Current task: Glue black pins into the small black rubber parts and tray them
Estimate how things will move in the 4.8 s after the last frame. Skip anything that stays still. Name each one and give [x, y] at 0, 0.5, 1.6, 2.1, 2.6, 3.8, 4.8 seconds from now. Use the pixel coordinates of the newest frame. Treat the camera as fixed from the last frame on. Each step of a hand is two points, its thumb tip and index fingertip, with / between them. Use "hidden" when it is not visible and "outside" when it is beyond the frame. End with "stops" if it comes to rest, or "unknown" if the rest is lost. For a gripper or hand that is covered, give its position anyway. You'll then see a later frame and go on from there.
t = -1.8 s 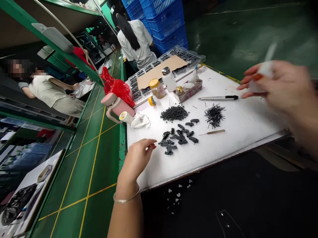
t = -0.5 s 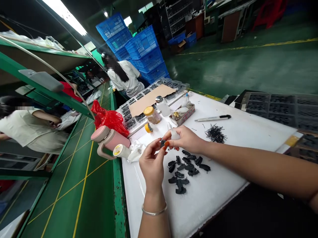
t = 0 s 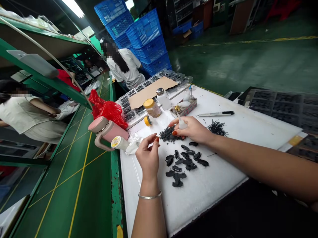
white squeeze glue bottle: [182, 124] [180, 130] [181, 128] [181, 120] [185, 124] [184, 128] [186, 117]
left hand: [159, 139]/[157, 135] [166, 146]/[168, 143] [171, 143]/[169, 138] [167, 142]/[166, 140] [169, 142]/[169, 140] stops
right hand: [171, 134]/[170, 129] [173, 138]/[172, 136] [171, 136]/[171, 134] [174, 125]/[171, 117] [178, 129]/[182, 123] [178, 132]/[180, 129] [182, 120]/[183, 117]

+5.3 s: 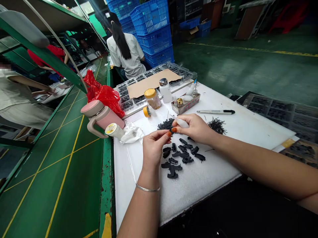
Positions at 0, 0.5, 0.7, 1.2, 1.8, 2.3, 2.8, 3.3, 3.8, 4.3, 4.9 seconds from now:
white squeeze glue bottle: [182, 123] [187, 121] [186, 125] [187, 128] [188, 132] [186, 134] [185, 135] [183, 136] [184, 139] [185, 143] [186, 143]
tiny black rubber piece: [171, 132] [169, 132] [167, 133] [165, 135] [168, 138] [170, 137] [169, 137] hidden hidden hidden hidden
left hand: [171, 133]/[171, 131] [169, 133]/[167, 128] [168, 133]/[164, 130] [166, 135]/[160, 135] [167, 137]/[163, 135] [170, 138]/[165, 137] [170, 138]/[166, 137] [174, 139]/[169, 136] [174, 143]/[167, 142] [173, 144]/[168, 143] [178, 149]/[173, 147]
right hand: [172, 130]/[176, 129] [173, 130]/[181, 130] [173, 135]/[179, 135] [174, 137]/[181, 137] [173, 140]/[183, 140] [174, 141]/[182, 141] [177, 139]/[182, 140] [182, 138]/[181, 139] [180, 139]/[180, 142] [184, 143]/[183, 146] [186, 143]/[184, 147]

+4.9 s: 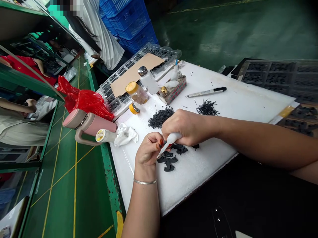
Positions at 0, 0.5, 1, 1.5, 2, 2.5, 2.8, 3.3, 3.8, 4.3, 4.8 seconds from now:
white squeeze glue bottle: [173, 138] [169, 136] [168, 133] [169, 135] [169, 136] [168, 135] [168, 130] [171, 125] [172, 124] [171, 123] [169, 122]
curved black rubber part: hidden hidden hidden hidden hidden hidden [155, 135] [155, 127] [156, 129] stops
left hand: [163, 147]/[161, 144] [162, 144]/[160, 143] [159, 144]/[156, 143] [158, 143]/[156, 143] [162, 144]/[159, 143] [159, 141]/[156, 141] [154, 135]/[153, 132] [156, 133]/[149, 125] [157, 134]/[151, 127] [156, 133]/[151, 126] [156, 134]/[148, 126]
right hand: [172, 139]/[171, 142] [170, 138]/[171, 140] [164, 141]/[172, 141] [166, 140]/[170, 142] [169, 139]/[173, 141] [165, 138]/[168, 140] [162, 134]/[165, 135] [161, 130]/[164, 133] [159, 134]/[165, 135] [161, 132]/[165, 135] [154, 136]/[163, 135]

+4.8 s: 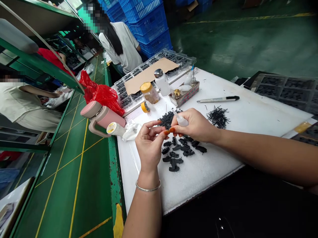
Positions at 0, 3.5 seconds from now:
white squeeze glue bottle: [182, 121] [305, 166]
right hand: [167, 132]/[174, 133] [303, 176]/[274, 160]

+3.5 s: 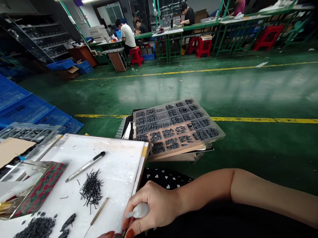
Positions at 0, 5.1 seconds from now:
white squeeze glue bottle: [140, 211] [39, 236]
right hand: outside/[123, 228] outside

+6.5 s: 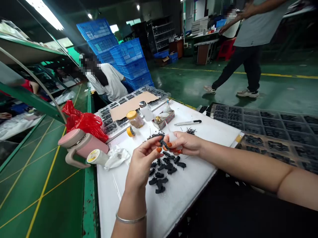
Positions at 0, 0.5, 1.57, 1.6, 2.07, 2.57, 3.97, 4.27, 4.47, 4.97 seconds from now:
white squeeze glue bottle: [171, 137] [161, 139] [163, 148] [164, 149] [163, 157] [149, 162] hidden hidden [166, 136] [161, 149]
curved black rubber part: [163, 143] [150, 147] hidden hidden [150, 159] [137, 164] hidden hidden hidden hidden
left hand: [162, 148]/[160, 139] [149, 147]/[146, 145] [151, 148]/[153, 149] [151, 148]/[153, 150] [149, 151]/[152, 153] [145, 151]/[148, 152] unknown
right hand: [167, 147]/[168, 144] [153, 144]/[153, 144] [164, 154]/[145, 141] [164, 155]/[145, 142] [164, 158]/[144, 148] [163, 162]/[138, 150] unknown

